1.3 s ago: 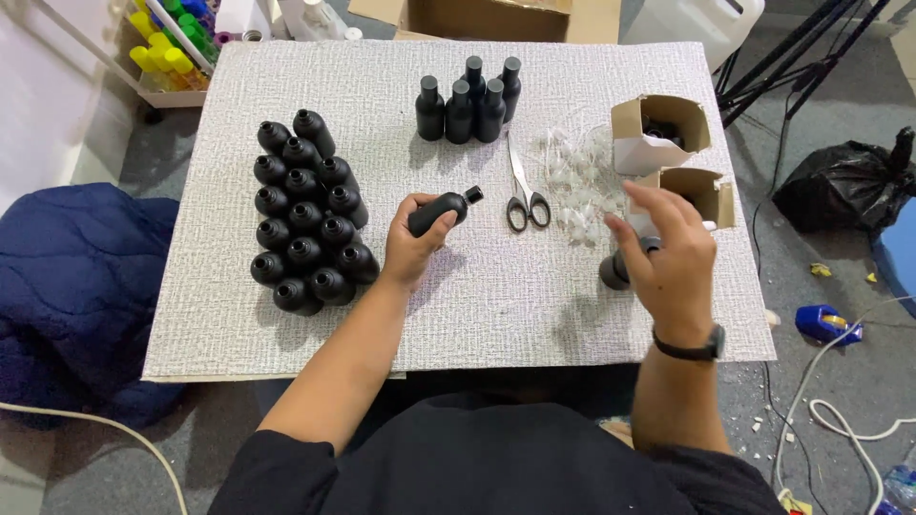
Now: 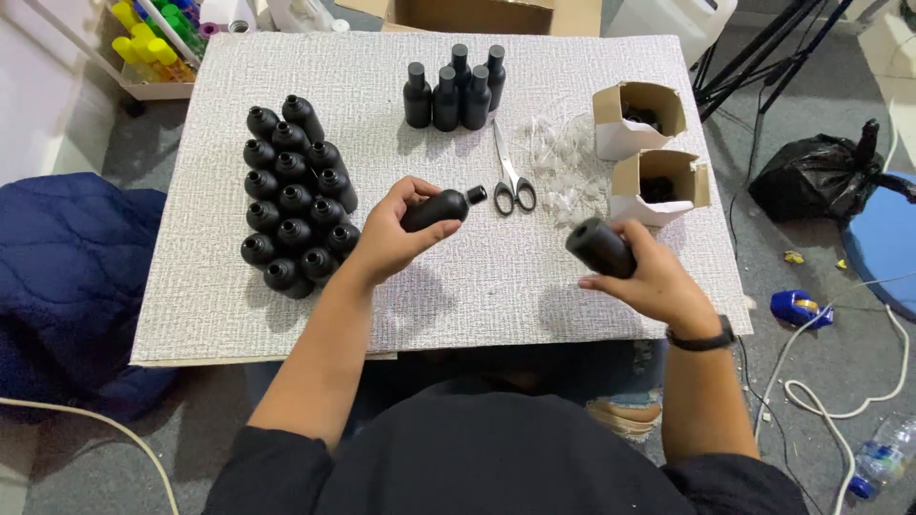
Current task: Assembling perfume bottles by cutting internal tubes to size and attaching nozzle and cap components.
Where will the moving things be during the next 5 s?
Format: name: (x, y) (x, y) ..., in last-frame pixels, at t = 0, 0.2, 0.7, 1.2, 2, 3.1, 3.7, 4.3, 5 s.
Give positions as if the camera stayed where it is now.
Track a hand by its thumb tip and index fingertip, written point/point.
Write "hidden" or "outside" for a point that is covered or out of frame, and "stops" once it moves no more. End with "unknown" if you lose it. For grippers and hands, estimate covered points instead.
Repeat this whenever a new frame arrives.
black perfume bottle with nozzle: (437, 210) (429, 222) (429, 239) (436, 255) (433, 252) (435, 253) (435, 243) (442, 237) (442, 257)
black cylindrical capping tool: (603, 249) (569, 230) (522, 239) (518, 253) (522, 249) (516, 251) (517, 242) (522, 227) (525, 254)
left hand: (456, 227)/(438, 199) (450, 239)/(435, 203) (451, 266)/(439, 225) (456, 280)/(440, 243) (458, 277)/(438, 234) (456, 280)/(439, 236) (459, 273)/(439, 225) (443, 242)/(451, 233) (466, 270)/(458, 272)
right hand: (579, 285)/(599, 234) (541, 266)/(556, 196) (501, 272)/(504, 208) (502, 282)/(499, 225) (505, 278)/(503, 218) (503, 288)/(491, 221) (503, 278)/(498, 211) (503, 254)/(502, 201) (503, 268)/(508, 223)

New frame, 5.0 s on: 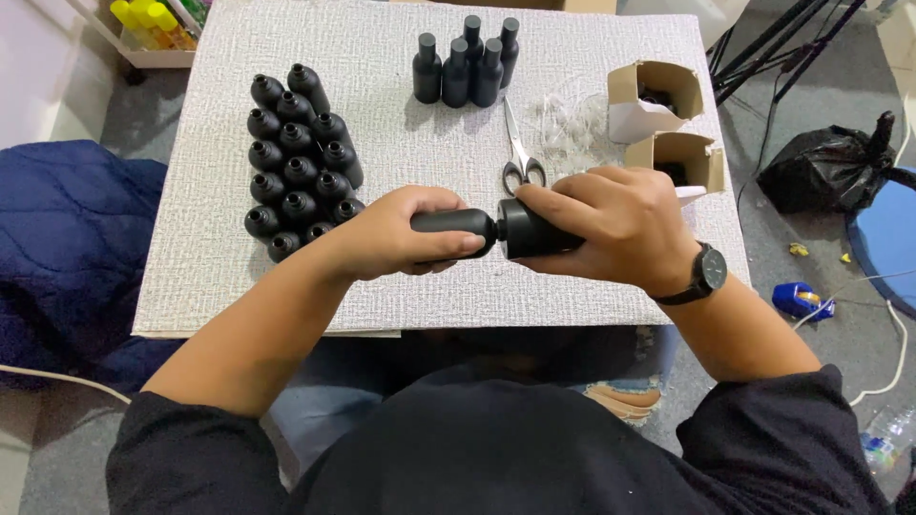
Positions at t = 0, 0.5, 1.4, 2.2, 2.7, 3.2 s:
black perfume bottle with nozzle: (455, 232) (458, 239) (459, 241) (465, 232) (455, 251) (454, 255)
black cylindrical capping tool: (542, 229) (542, 236) (541, 235) (553, 229) (538, 243) (538, 249)
left hand: (480, 244)/(470, 247) (480, 263)/(474, 237) (478, 268)/(474, 225) (470, 247)/(477, 234) (480, 264)/(461, 279) (476, 274)/(460, 272)
right hand: (517, 245)/(525, 198) (518, 259)/(522, 206) (517, 269)/(514, 209) (528, 246)/(537, 201) (511, 261)/(521, 213) (516, 267)/(522, 219)

